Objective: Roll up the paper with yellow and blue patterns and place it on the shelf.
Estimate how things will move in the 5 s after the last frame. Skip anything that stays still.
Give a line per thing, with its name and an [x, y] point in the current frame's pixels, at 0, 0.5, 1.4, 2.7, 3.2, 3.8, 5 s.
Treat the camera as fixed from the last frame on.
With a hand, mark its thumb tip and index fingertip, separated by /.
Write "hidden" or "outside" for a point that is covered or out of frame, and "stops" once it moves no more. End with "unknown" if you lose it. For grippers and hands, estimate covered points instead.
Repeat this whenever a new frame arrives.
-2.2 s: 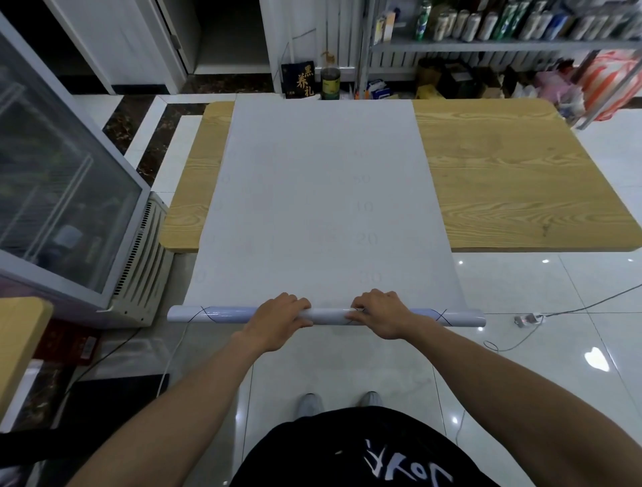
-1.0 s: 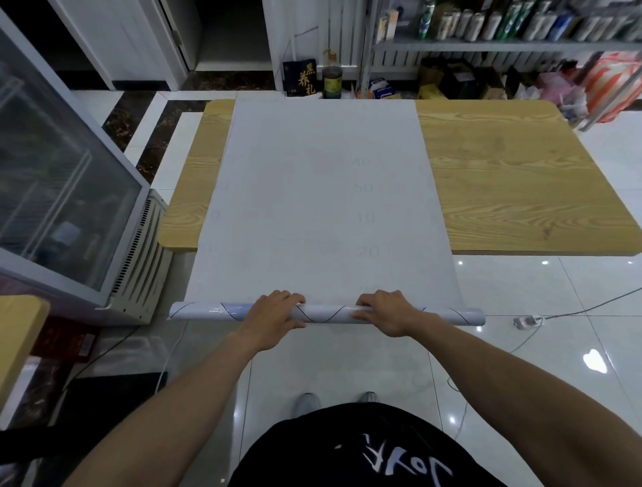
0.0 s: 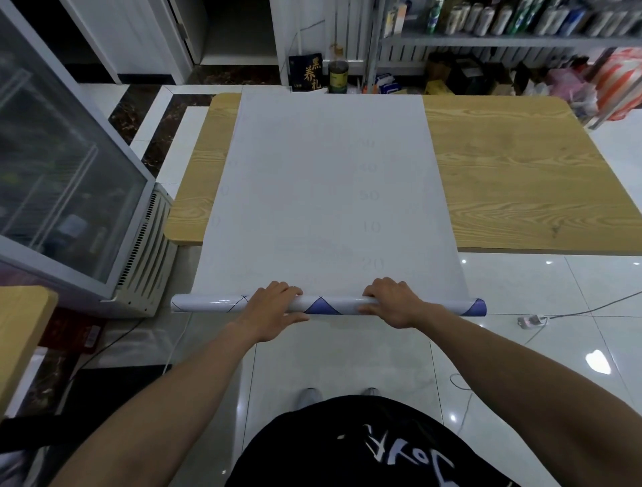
paper roll with yellow and blue patterns: [329, 304] [328, 303] [327, 302] [328, 292] [329, 291] [327, 291] [324, 281]
left hand: [306, 311]/[300, 295] [302, 306]/[298, 289] [294, 299]/[289, 294] [297, 299]/[290, 276] [297, 299]/[288, 276] [296, 307]/[288, 272] [284, 289]/[280, 273]
right hand: [357, 303]/[366, 299] [359, 305]/[366, 298] [360, 315]/[366, 295] [365, 301]/[369, 279] [364, 298]/[372, 278] [368, 297]/[373, 276] [369, 287]/[374, 269]

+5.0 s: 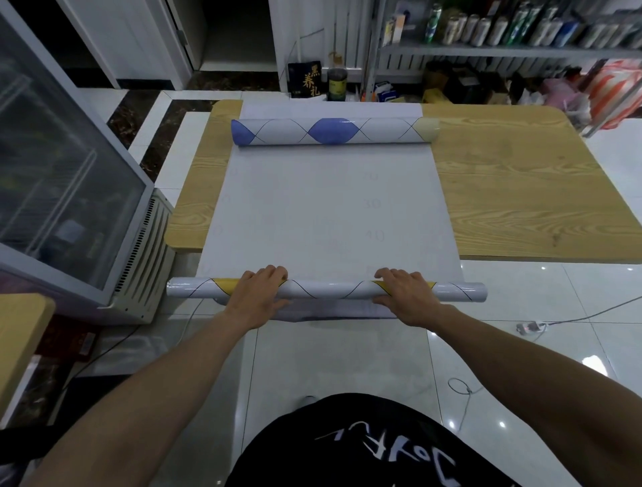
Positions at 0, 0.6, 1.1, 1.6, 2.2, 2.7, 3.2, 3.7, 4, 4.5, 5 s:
paper roll with yellow and blue patterns: [328, 289] [330, 285] [332, 283] [333, 281] [339, 277] [343, 278] [340, 270] [339, 263] [338, 259] [339, 253] [336, 245]
left hand: [287, 297]/[283, 280] [290, 294]/[283, 276] [293, 292]/[284, 269] [294, 288]/[288, 268] [295, 285]/[293, 269] [302, 283]/[295, 272] [302, 271]/[293, 265] [298, 266]/[293, 259] [302, 269]/[293, 250] [303, 266]/[295, 237] [300, 245]/[293, 234]
right hand: [373, 295]/[377, 277] [373, 291]/[377, 271] [373, 285]/[374, 268] [369, 287]/[375, 268] [378, 283]/[376, 266] [379, 287]/[379, 270] [373, 282]/[375, 258] [379, 275]/[377, 255] [377, 265]/[377, 250] [376, 259]/[377, 244] [369, 253]/[376, 236]

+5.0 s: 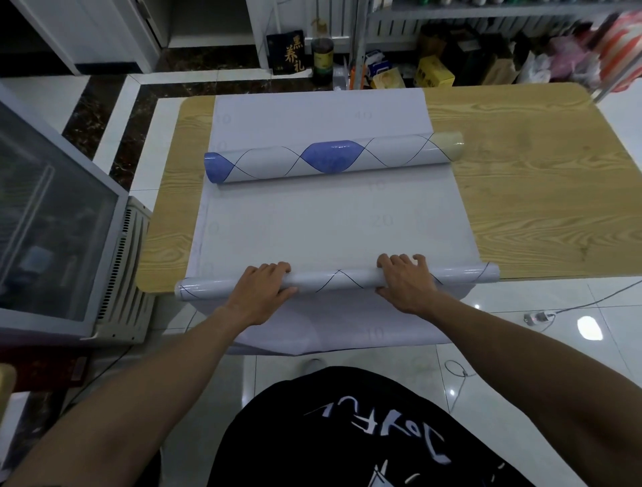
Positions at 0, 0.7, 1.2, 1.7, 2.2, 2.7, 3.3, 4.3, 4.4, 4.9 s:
paper roll with yellow and blue patterns: [337, 280] [335, 266] [338, 258] [339, 248] stops
left hand: [295, 286]/[286, 270] [291, 281]/[281, 262] [294, 276]/[283, 252] [293, 260]/[280, 245] [291, 249]/[280, 244] [293, 251]/[279, 245] [294, 248]/[280, 239] [299, 252]/[284, 236] stops
right hand: [375, 286]/[382, 265] [371, 272]/[379, 250] [371, 266]/[381, 246] [371, 261]/[379, 235] [369, 254]/[380, 232] [372, 239]/[379, 232] [367, 244]/[381, 227] [370, 244]/[384, 233] [370, 243]/[386, 236] [376, 245]/[388, 234]

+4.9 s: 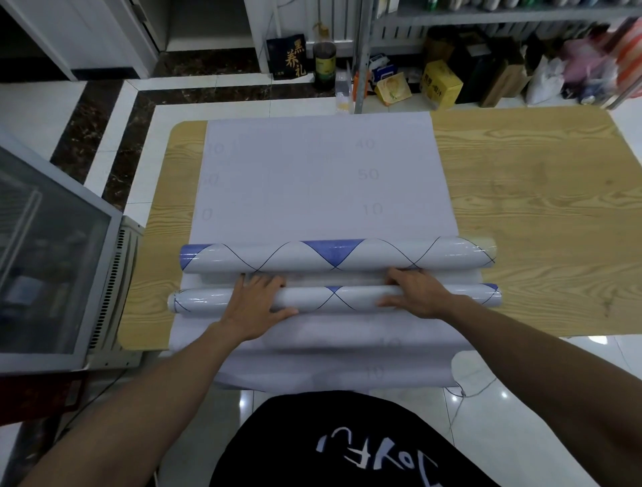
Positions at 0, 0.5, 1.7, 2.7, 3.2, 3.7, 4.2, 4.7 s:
left hand: [296, 307]/[281, 289] [292, 295]/[280, 288] [297, 302]/[280, 294] [289, 308]/[277, 296] [291, 311]/[276, 292] [291, 309]/[279, 286] [285, 295]/[276, 284] [289, 304]/[280, 287]
right hand: [377, 301]/[390, 285] [374, 309]/[389, 285] [377, 316]/[389, 289] [381, 324]/[390, 287] [378, 303]/[392, 291] [382, 307]/[392, 289] [380, 311]/[392, 290] [369, 305]/[374, 278]

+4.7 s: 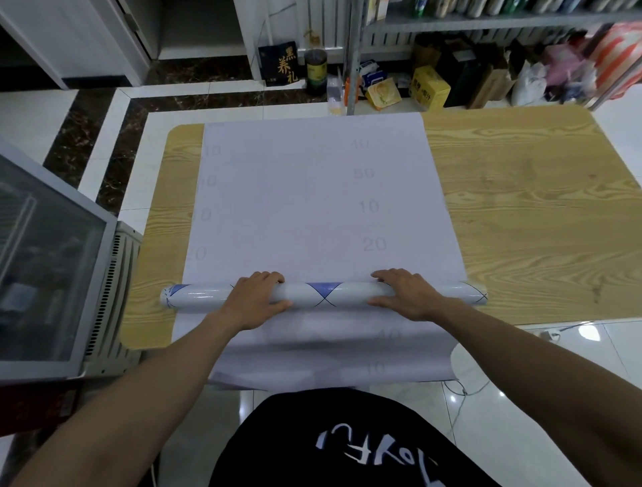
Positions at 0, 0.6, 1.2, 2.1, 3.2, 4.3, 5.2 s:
paper roll with yellow and blue patterns: [324, 294] [326, 300] [349, 281] [606, 386] outside outside outside
left hand: [290, 300]/[281, 284] [300, 308]/[287, 292] [320, 287]/[311, 265] [544, 359]/[552, 318] outside outside outside
right hand: [369, 298]/[373, 273] [361, 304]/[369, 290] [392, 291]/[395, 271] outside outside outside outside

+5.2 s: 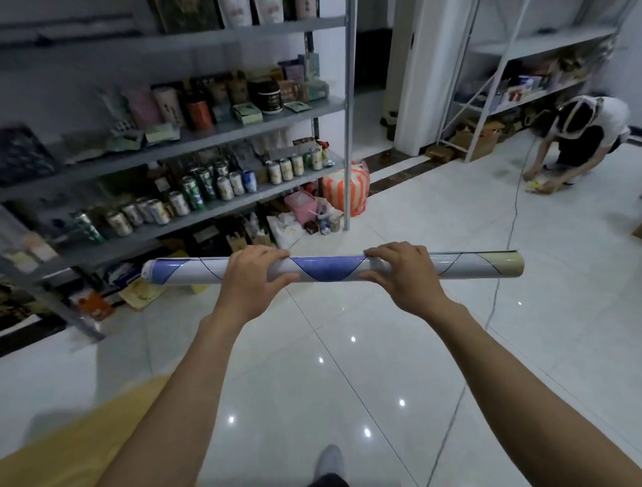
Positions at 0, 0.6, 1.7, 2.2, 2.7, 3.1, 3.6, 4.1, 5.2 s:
paper roll with yellow and blue patterns: [331, 268] [246, 172] [98, 61] [47, 12] [47, 25] [45, 27] [43, 28] [38, 23] [14, 15]
left hand: [297, 273]/[286, 255] [217, 180]/[209, 174] [73, 66]/[62, 62] [21, 16]/[7, 6] [25, 30]/[19, 27] [21, 30]/[18, 29] [24, 35]/[17, 26] [22, 24]/[11, 8] [8, 64]/outside
right hand: [363, 272]/[367, 254] [270, 178]/[273, 166] [120, 65]/[118, 55] [65, 14]/[66, 6] [63, 28]/[65, 22] [61, 31]/[63, 26] [58, 31]/[57, 22] [47, 22]/[44, 4] [54, 49]/[64, 32]

